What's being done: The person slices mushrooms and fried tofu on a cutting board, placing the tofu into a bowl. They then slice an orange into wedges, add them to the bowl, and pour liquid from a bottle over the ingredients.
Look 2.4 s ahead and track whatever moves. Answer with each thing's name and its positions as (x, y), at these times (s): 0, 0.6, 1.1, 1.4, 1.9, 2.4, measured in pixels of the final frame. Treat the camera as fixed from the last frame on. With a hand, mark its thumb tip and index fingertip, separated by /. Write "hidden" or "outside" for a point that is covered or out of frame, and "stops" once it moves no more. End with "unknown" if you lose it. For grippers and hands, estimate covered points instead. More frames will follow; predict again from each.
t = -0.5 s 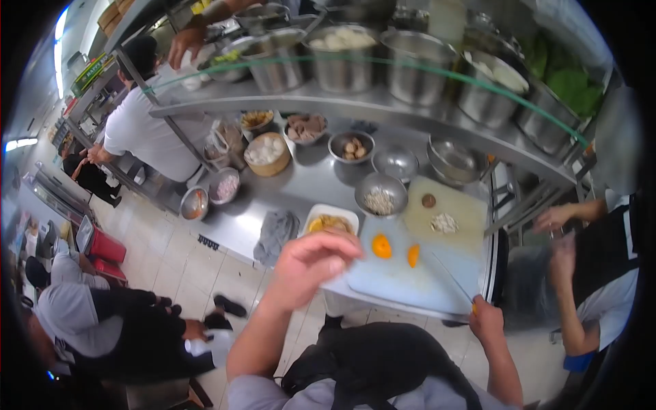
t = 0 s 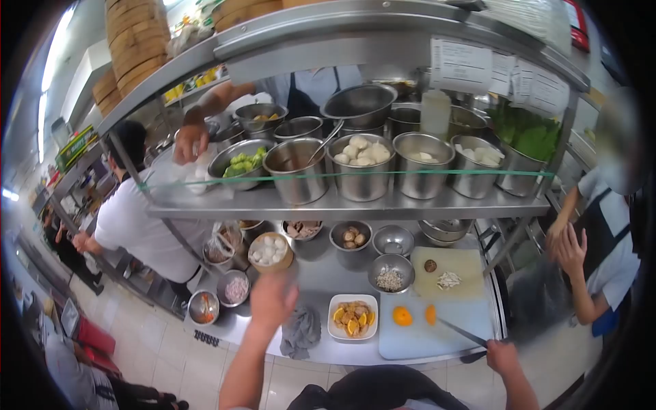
kitchen knife with yellow handle: (467, 335) (452, 333) (456, 332) (458, 332) (446, 334) (446, 333)
squeeze bottle of orange sauce: hidden outside outside outside (243, 264) (304, 318)
left hand: (295, 289)/(290, 278) outside unknown
right hand: (488, 351)/(490, 350) (469, 346)/(476, 335) unknown

